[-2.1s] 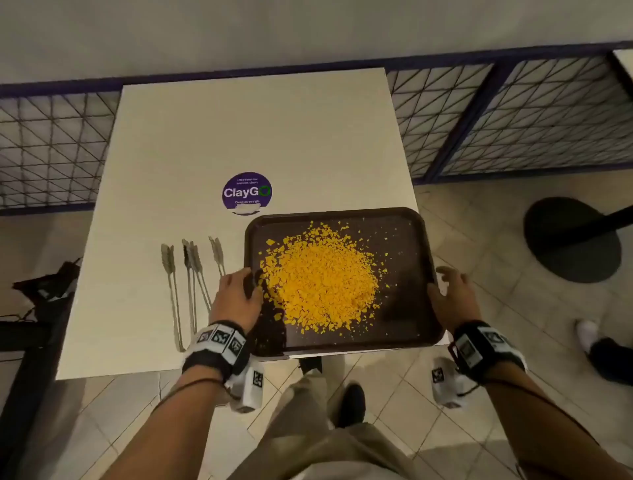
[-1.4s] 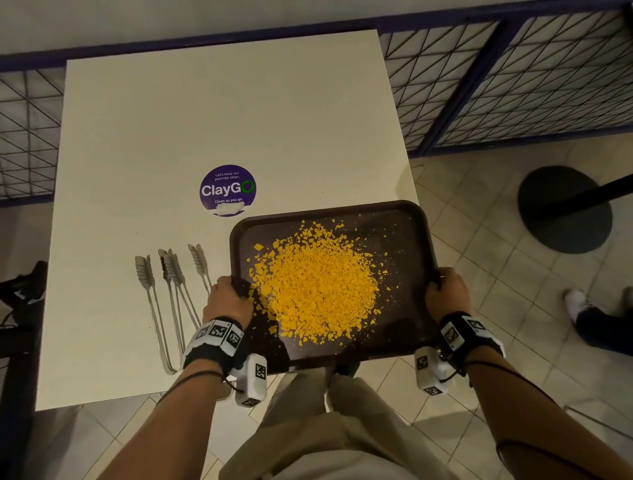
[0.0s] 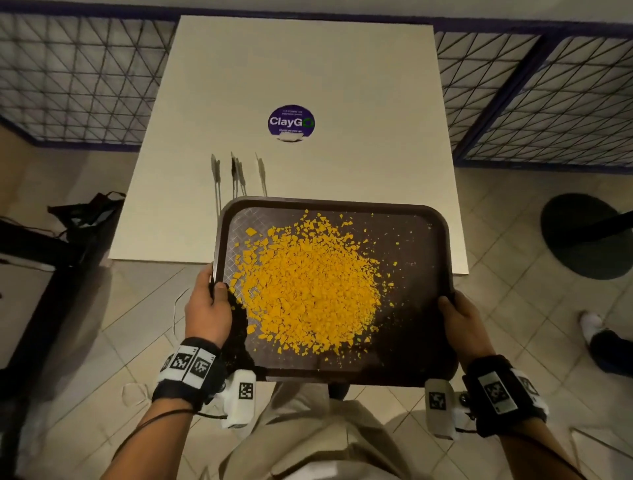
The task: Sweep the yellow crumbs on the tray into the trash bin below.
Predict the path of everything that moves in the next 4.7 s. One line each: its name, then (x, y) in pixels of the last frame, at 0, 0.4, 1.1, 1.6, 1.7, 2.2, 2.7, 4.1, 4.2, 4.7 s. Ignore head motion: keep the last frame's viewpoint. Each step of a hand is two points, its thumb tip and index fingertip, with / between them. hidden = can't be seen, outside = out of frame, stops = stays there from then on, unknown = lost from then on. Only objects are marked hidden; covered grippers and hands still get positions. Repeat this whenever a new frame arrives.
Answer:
brown plastic tray: (334, 289) (288, 352) (227, 372) (268, 336) (275, 329) (287, 305) (285, 316) (283, 299) stops
pile of yellow crumbs: (308, 285) (258, 347) (202, 370) (248, 334) (256, 327) (270, 303) (267, 314) (263, 298) stops
left hand: (219, 284)/(217, 266) (169, 351)/(167, 328) (128, 374)/(127, 355) (193, 334)/(191, 320) (203, 327)/(202, 314) (223, 300)/(223, 289) (214, 311)/(213, 300) (258, 336)/(251, 317) (252, 332)/(245, 316) (275, 349)/(272, 335)
right hand: (439, 298)/(430, 293) (396, 352)/(388, 347) (311, 383)/(306, 377) (329, 349)/(325, 345) (333, 342)/(330, 337) (338, 312)/(335, 307) (338, 323)/(339, 319) (322, 305)/(325, 306) (321, 305)/(324, 307) (318, 303)/(318, 306)

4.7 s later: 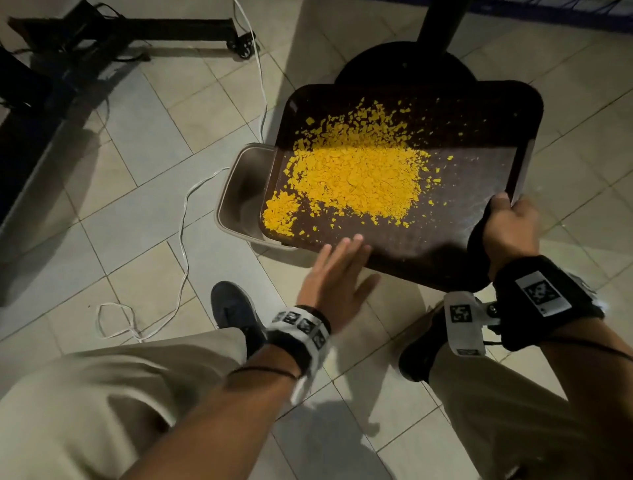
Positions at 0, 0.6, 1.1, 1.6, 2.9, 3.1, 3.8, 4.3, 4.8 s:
pile of yellow crumbs: (354, 170) (350, 169) (349, 168) (350, 170) (344, 166) (342, 167) (336, 165) (329, 166) (329, 163)
left hand: (372, 280)/(363, 254) (397, 293)/(383, 269) (352, 257)/(342, 230) (390, 249)/(367, 209) (405, 252)/(392, 212) (457, 269)/(454, 235) (395, 236)/(387, 198) (348, 242)/(330, 211) (451, 234)/(458, 193)
right hand: (502, 190)/(495, 200) (498, 187)/(487, 191) (500, 187)/(486, 194) (500, 191)/(486, 195) (494, 188)/(483, 191) (495, 188)/(482, 193) (496, 188)/(484, 190) (493, 189)/(482, 195) (507, 181)/(483, 189)

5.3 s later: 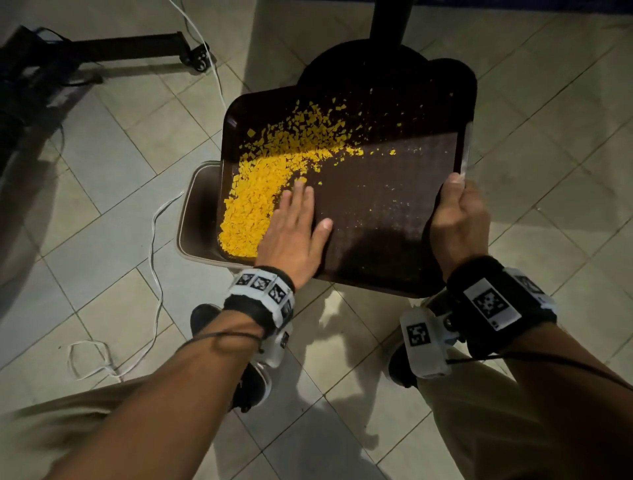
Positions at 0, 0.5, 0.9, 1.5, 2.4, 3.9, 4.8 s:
pile of yellow crumbs: (274, 172) (270, 173) (259, 182) (257, 180) (274, 209) (272, 162) (266, 174)
left hand: (327, 220)/(309, 188) (382, 180)/(364, 143) (391, 200)/(385, 157) (340, 175)/(322, 146) (299, 135)/(270, 112) (286, 151)/(256, 132) (271, 191)/(251, 167)
right hand: (461, 174)/(438, 189) (463, 170)/(437, 183) (459, 173)/(436, 187) (464, 169)/(440, 183) (466, 166)/(439, 182) (457, 162)/(436, 186) (448, 162)/(430, 182)

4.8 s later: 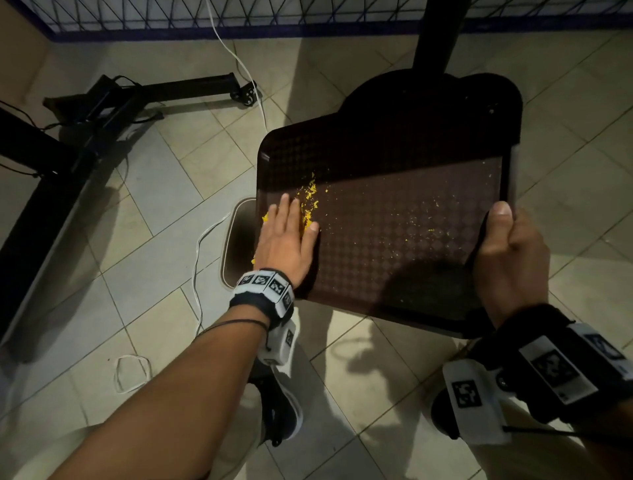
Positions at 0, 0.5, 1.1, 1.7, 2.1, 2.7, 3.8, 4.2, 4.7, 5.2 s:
brown plastic tray: (381, 204) (382, 202) (377, 200) (376, 201) (376, 199) (377, 200) (379, 197) (380, 194) (388, 179) (385, 177)
pile of yellow crumbs: (309, 206) (304, 211) (279, 245) (280, 252) (266, 243) (281, 251) (279, 255) (283, 253) (295, 239) (296, 241)
left hand: (313, 223)/(294, 199) (314, 212)/(290, 191) (375, 207)/(348, 173) (404, 210)/(382, 169) (326, 222)/(299, 200) (381, 216)/(361, 180) (351, 238)/(332, 206) (368, 267)/(346, 230) (300, 231)/(281, 214) (303, 226)/(279, 208)
right hand: (509, 200)/(487, 221) (515, 200)/(485, 217) (508, 198)/(482, 217) (505, 199)/(480, 211) (504, 198)/(481, 212) (504, 198)/(478, 210) (509, 198)/(481, 210) (509, 195)/(485, 214) (515, 180)/(491, 194) (511, 181)/(486, 184)

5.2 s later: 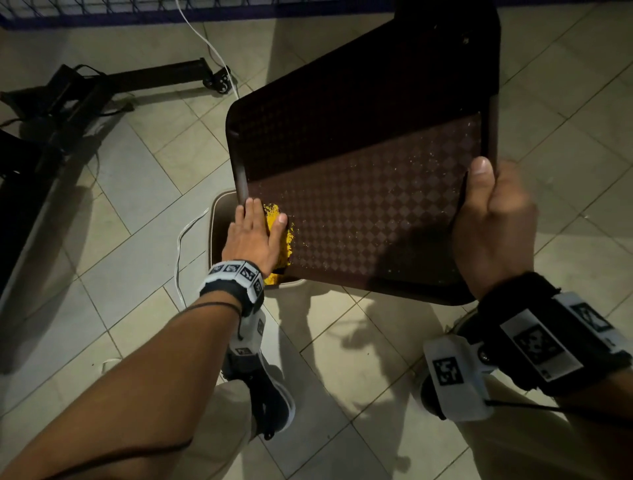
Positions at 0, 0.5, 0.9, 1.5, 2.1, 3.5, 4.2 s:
brown plastic tray: (360, 160) (352, 165) (355, 159) (361, 142) (363, 137) (345, 138) (351, 122)
pile of yellow crumbs: (276, 233) (249, 244) (263, 234) (284, 218) (266, 253) (249, 268) (286, 267)
left hand: (281, 216)/(256, 200) (299, 225)/(270, 203) (282, 217)/(258, 200) (291, 231)/(271, 205) (331, 262)/(310, 232) (306, 225)/(271, 200) (280, 247)/(264, 229)
right hand: (488, 159)/(464, 164) (480, 163)/(455, 176) (486, 158)/(461, 173) (496, 147)/(469, 156) (500, 143)/(475, 153) (489, 141)/(468, 153) (503, 133)/(480, 141)

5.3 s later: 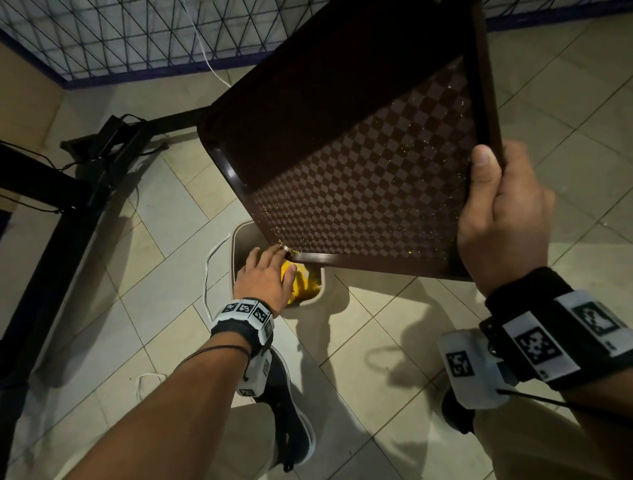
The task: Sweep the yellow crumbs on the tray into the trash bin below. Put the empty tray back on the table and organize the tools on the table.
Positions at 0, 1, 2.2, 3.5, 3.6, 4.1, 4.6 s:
brown plastic tray: (356, 144) (361, 132) (363, 213) hidden hidden hidden hidden
left hand: (294, 264)/(283, 248) (293, 267)/(282, 248) (226, 253)/(225, 238) outside unknown
right hand: (486, 152)/(470, 156) (503, 142)/(484, 151) (537, 210)/(548, 199) unknown

